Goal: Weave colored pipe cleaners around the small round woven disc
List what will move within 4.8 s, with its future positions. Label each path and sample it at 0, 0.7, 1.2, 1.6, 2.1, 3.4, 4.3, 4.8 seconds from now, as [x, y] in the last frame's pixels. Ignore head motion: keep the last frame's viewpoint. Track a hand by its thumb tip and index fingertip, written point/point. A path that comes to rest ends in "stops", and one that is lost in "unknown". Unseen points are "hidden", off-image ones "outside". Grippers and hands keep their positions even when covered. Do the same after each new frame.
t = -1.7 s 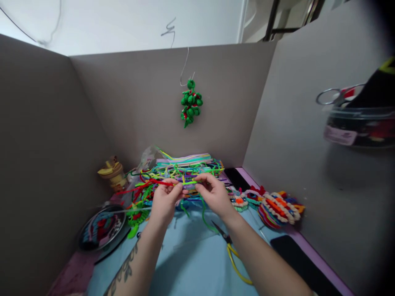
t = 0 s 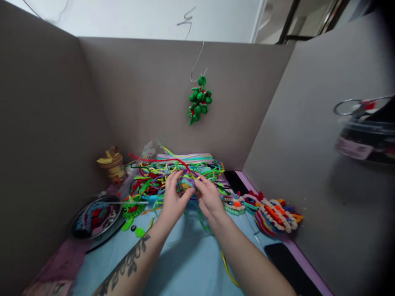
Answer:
multicolored woven pipe cleaner disc: [187, 184] [183, 185] [184, 189] [184, 193] [191, 215] [184, 194] [187, 187] [178, 180]
red pipe cleaner: [165, 160] [192, 147] [185, 151] [199, 158] [212, 184] [196, 171] [181, 154] [171, 161]
left hand: [191, 188]/[185, 175] [188, 192]/[184, 173] [189, 194]/[188, 180] [187, 194]/[187, 181] [185, 223]/[196, 205] [189, 197]/[192, 183] [188, 185]/[188, 177] [175, 176]/[171, 168]
right hand: [194, 181]/[193, 179] [187, 186]/[188, 189] [186, 188]/[185, 189] [204, 174]/[203, 177] [215, 176]/[207, 169] [189, 192]/[193, 184] [190, 192]/[187, 182] [181, 205]/[180, 206]

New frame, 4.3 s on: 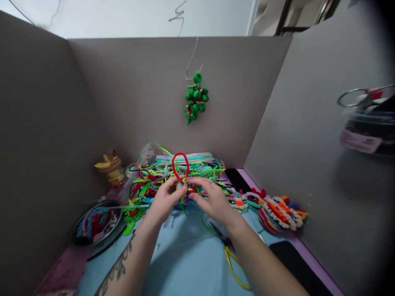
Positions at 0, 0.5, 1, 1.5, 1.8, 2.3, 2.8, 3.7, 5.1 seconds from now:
multicolored woven pipe cleaner disc: [187, 189] [177, 182] [165, 176] [173, 178] [183, 204] [193, 200] [187, 185] stops
red pipe cleaner: [180, 155] [170, 163] [171, 219] [202, 238] [237, 185] [199, 187] [184, 169] [172, 170] [165, 174]
left hand: [188, 187]/[188, 178] [174, 178]/[170, 170] [161, 173]/[158, 167] [173, 180]/[171, 170] [188, 210]/[193, 197] [193, 206]/[197, 191] [188, 193]/[185, 176] [184, 185]/[176, 173] [186, 189]/[179, 180]
right hand: [191, 194]/[187, 183] [181, 208]/[180, 209] [184, 289]/[192, 284] outside/[278, 291] [291, 169]/[286, 172] [239, 160]/[238, 160] [194, 186]/[195, 192] [194, 182]/[193, 189] [196, 184]/[199, 178]

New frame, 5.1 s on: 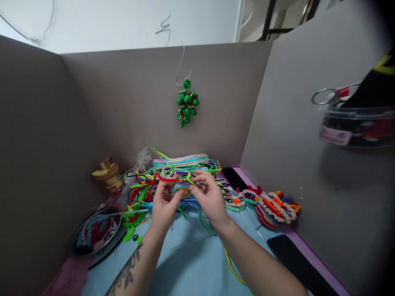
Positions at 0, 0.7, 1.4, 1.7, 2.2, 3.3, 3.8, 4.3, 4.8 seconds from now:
multicolored woven pipe cleaner disc: [182, 187] [184, 187] [184, 187] [183, 187] [183, 191] [182, 188] [187, 198] [180, 195] [182, 198]
red pipe cleaner: [160, 178] [162, 174] [159, 173] [156, 167] [168, 164] [187, 178] [206, 175] [215, 190] [209, 201]
left hand: [182, 190]/[175, 182] [176, 185]/[175, 183] [178, 185]/[173, 187] [179, 186]/[173, 186] [182, 194]/[181, 192] [187, 193]/[182, 177] [187, 204]/[187, 184] [181, 202]/[183, 183] [185, 204]/[185, 185]
right hand: [191, 185]/[194, 179] [188, 187]/[191, 189] [188, 189]/[189, 190] [190, 184]/[188, 183] [188, 189]/[190, 193] [186, 187]/[192, 192] [204, 175]/[206, 166] [205, 180]/[202, 180] [191, 192]/[188, 192]

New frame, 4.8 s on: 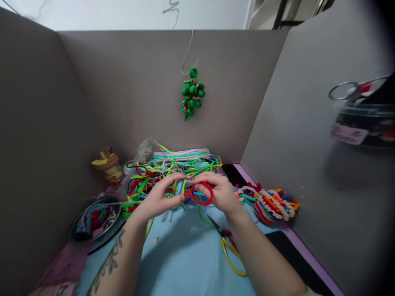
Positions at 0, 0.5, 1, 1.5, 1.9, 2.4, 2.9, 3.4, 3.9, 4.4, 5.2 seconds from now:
multicolored woven pipe cleaner disc: [183, 190] [183, 187] [177, 177] [177, 177] [160, 171] [177, 175] [188, 183] [187, 181] [175, 175] [183, 183] [184, 179]
red pipe cleaner: [211, 194] [209, 191] [181, 152] [176, 155] [177, 205] [165, 202] [168, 221] [168, 218] [158, 204] [204, 171] [167, 166]
left hand: [185, 197]/[186, 178] [187, 196]/[188, 177] [179, 178]/[173, 166] [177, 175]/[170, 166] [159, 168]/[155, 162] [181, 181]/[174, 165] [189, 195]/[186, 173] [187, 191]/[185, 171] [178, 178]/[172, 165] [186, 189]/[186, 176] [188, 185]/[182, 172]
right hand: [193, 185]/[190, 185] [191, 188]/[187, 173] [185, 188]/[183, 183] [189, 188]/[184, 192] [193, 228]/[196, 241] [193, 183]/[188, 182] [190, 187]/[193, 192] [192, 184]/[191, 183] [183, 196]/[177, 194] [191, 189]/[187, 189] [190, 182]/[196, 171]

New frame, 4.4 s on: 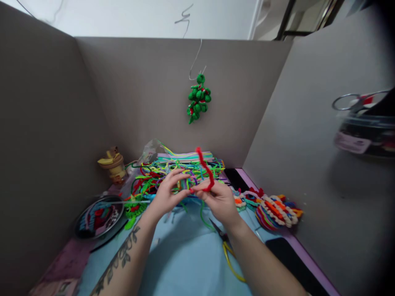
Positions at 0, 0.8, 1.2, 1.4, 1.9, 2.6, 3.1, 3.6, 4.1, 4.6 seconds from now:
red pipe cleaner: [209, 173] [172, 167] [169, 166] [158, 181] [156, 172] [155, 178] [156, 174] [157, 176] [164, 174] [171, 158]
left hand: [190, 190]/[190, 177] [192, 187]/[186, 174] [192, 189]/[185, 172] [193, 192]/[187, 173] [178, 176]/[178, 177] [177, 177]/[178, 178] [180, 178]/[177, 181] [180, 183]/[182, 185] [183, 178]/[180, 180] [194, 187]/[186, 169]
right hand: [196, 191]/[192, 191] [195, 183]/[200, 174] [192, 184]/[195, 179] [191, 185]/[195, 180] [190, 187]/[191, 182] [187, 186]/[186, 186] [190, 182]/[189, 183] [192, 187]/[195, 191] [194, 190]/[198, 192] [192, 185]/[194, 182]

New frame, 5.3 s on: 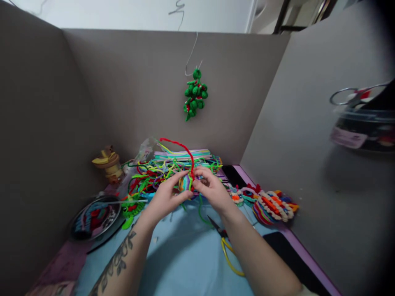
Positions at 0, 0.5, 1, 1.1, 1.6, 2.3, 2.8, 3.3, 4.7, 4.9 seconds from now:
multicolored woven pipe cleaner disc: [187, 184] [192, 184] [192, 187] [190, 189] [203, 223] [193, 209] [194, 215] [186, 185] stops
red pipe cleaner: [183, 146] [195, 142] [189, 152] [188, 153] [219, 187] [207, 179] [215, 187] [219, 191] [196, 166] [193, 165]
left hand: [190, 193]/[188, 173] [195, 194]/[193, 174] [195, 193]/[191, 175] [194, 194]/[190, 177] [197, 231]/[207, 205] [189, 217]/[196, 194] [189, 221]/[199, 198] [186, 192]/[185, 172] [188, 189]/[187, 172] [187, 188]/[185, 172]
right hand: [193, 180]/[192, 176] [194, 178]/[196, 180] [196, 175]/[196, 178] [205, 169]/[202, 171] [211, 169]/[207, 163] [213, 172]/[209, 171] [211, 171]/[206, 167] [207, 179]/[201, 175] [192, 191]/[194, 160] [194, 187]/[194, 170]

